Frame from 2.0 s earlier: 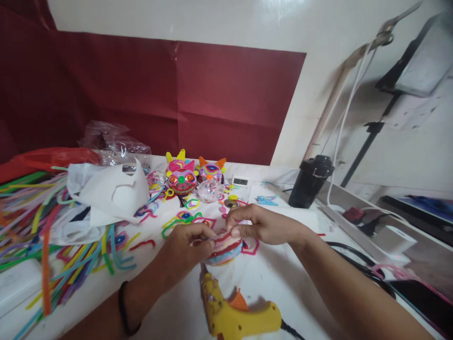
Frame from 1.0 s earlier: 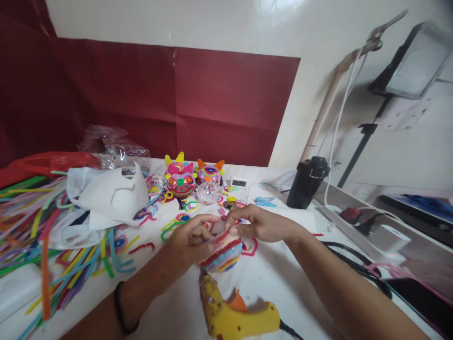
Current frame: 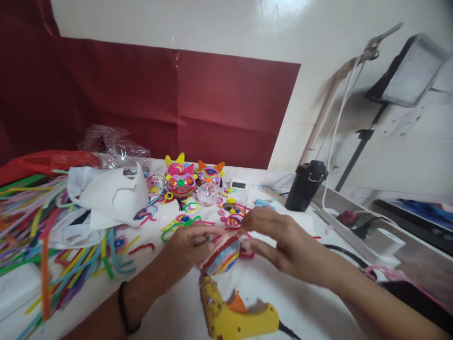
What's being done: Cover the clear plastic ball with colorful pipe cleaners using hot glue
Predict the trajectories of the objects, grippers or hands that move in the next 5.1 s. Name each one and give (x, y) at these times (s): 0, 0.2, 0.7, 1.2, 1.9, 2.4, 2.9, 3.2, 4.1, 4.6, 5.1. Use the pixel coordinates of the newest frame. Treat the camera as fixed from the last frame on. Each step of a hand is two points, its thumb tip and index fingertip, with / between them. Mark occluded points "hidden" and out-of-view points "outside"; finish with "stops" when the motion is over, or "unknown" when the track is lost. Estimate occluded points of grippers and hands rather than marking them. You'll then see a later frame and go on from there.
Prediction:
plastic ball half wrapped in pipe cleaners: (222, 252) (222, 250) (223, 250) (216, 239) (218, 236) (215, 233) (217, 234) (217, 234) (218, 231) stops
yellow hot glue gun: (231, 318) (231, 318) (231, 318) (231, 318) (222, 318) (237, 312) (247, 300) (245, 297) stops
left hand: (222, 245)/(228, 235) (220, 246)/(228, 235) (223, 245)/(229, 231) (214, 239)/(219, 222) (214, 238)/(220, 222) (210, 233)/(209, 239) (210, 239)/(208, 246) stops
right hand: (241, 242)/(235, 234) (245, 239)/(237, 230) (248, 234)/(239, 236) (257, 267)/(248, 273) (239, 321)/(222, 298) (256, 329)/(241, 299) (250, 320)/(241, 292) (251, 323)/(241, 288) (261, 328)/(246, 288) (264, 327)/(247, 284) (262, 328)/(249, 290)

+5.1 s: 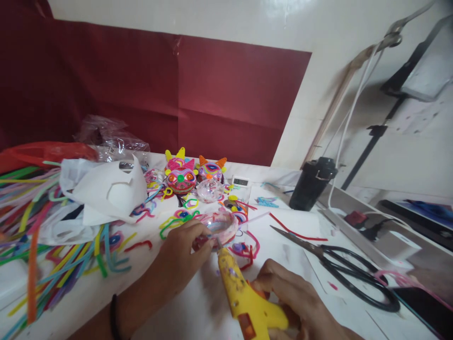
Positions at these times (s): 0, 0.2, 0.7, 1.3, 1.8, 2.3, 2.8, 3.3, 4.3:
yellow hot glue gun: (248, 303) (248, 302) (250, 299) (251, 296) (253, 292) (254, 286) (257, 285) (229, 336) (224, 326)
right hand: outside/(253, 298) outside/(254, 298) (264, 323)/(256, 293) (264, 317)/(257, 296) (264, 313)/(256, 298) (265, 310)/(256, 294) (261, 308)/(261, 294) outside/(236, 332) (232, 233)/(233, 243)

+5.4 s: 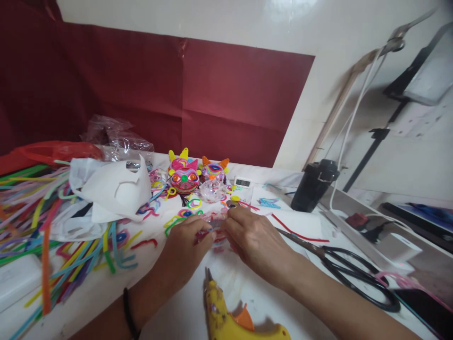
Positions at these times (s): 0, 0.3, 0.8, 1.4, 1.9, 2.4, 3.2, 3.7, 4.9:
plastic ball half wrapped in pipe cleaners: (215, 230) (215, 229) (214, 227) (218, 229) (222, 233) (222, 240) (227, 245) (230, 248) (231, 251)
left hand: (209, 232)/(211, 241) (207, 233)/(208, 241) (206, 232)/(205, 240) (208, 229)/(205, 237) (214, 230)/(209, 238) (214, 234)/(208, 240) (217, 237)/(214, 242) (215, 239)/(214, 244) (220, 241)/(216, 248)
right hand: (227, 230)/(228, 237) (228, 233)/(226, 239) (233, 227)/(229, 231) (232, 225)/(231, 226) (231, 230)/(227, 223) (233, 234)/(233, 235) (236, 239)/(237, 240) (238, 240)/(242, 240) (239, 242)/(242, 242)

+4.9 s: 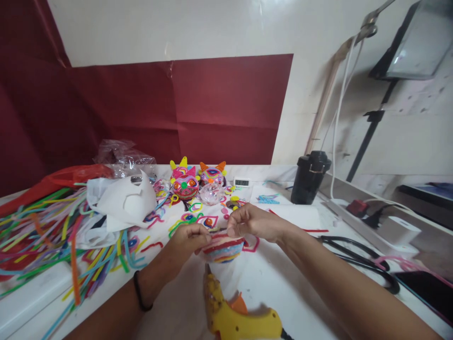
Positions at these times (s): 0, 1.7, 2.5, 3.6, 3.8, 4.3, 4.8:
plastic ball half wrapped in pipe cleaners: (222, 246) (227, 252) (246, 227) stops
left hand: (212, 238)/(209, 245) (214, 241)/(213, 245) (238, 211)/(237, 215) (231, 216)/(232, 220) (232, 216)/(231, 219) (236, 214)/(234, 218) (237, 212)/(235, 219)
right hand: (227, 238)/(233, 237) (233, 237)/(228, 238) (257, 213)/(252, 210) (251, 218)/(248, 217) stops

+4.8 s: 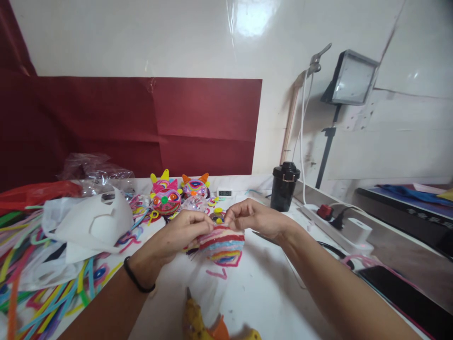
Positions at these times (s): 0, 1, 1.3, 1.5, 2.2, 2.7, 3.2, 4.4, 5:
plastic ball half wrapped in pipe cleaners: (222, 245) (221, 251) (222, 253) (222, 254) (222, 255) (215, 267) (211, 274) (202, 267) (200, 263)
yellow hot glue gun: (201, 331) (201, 331) (201, 331) (201, 331) (201, 331) (201, 331) (201, 331) outside outside
left hand: (215, 229)/(214, 236) (221, 227)/(209, 243) (220, 232)/(212, 247) (221, 229)/(210, 246) (224, 255)/(231, 230) (218, 266)/(224, 239) (213, 272)/(217, 247) (207, 262)/(210, 240) (205, 258)/(207, 237)
right hand: (230, 230)/(228, 230) (230, 236)/(223, 235) (230, 237)/(223, 235) (230, 237)/(222, 227) (233, 232)/(225, 214) (227, 240)/(219, 221) (219, 243)/(215, 235) outside outside

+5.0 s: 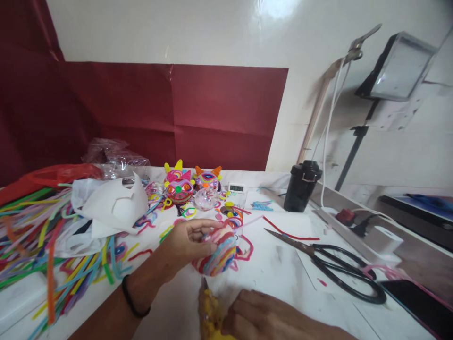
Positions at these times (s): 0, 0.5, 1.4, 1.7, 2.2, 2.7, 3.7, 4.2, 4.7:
plastic ball half wrapped in pipe cleaners: (215, 251) (210, 239) (213, 234) (213, 233) (213, 233) (213, 232) (212, 232) (210, 229) (208, 228)
yellow hot glue gun: (213, 322) (224, 312) (249, 292) (248, 290) (248, 289) (251, 290) (255, 288) (258, 301) (222, 323)
left hand: (221, 247)/(222, 227) (214, 240)/(217, 219) (216, 246)/(225, 225) (214, 244)/(225, 223) (214, 245)/(225, 222) (213, 244)/(224, 222) (217, 241)/(223, 222) (212, 238)/(219, 217) (209, 235)/(217, 215)

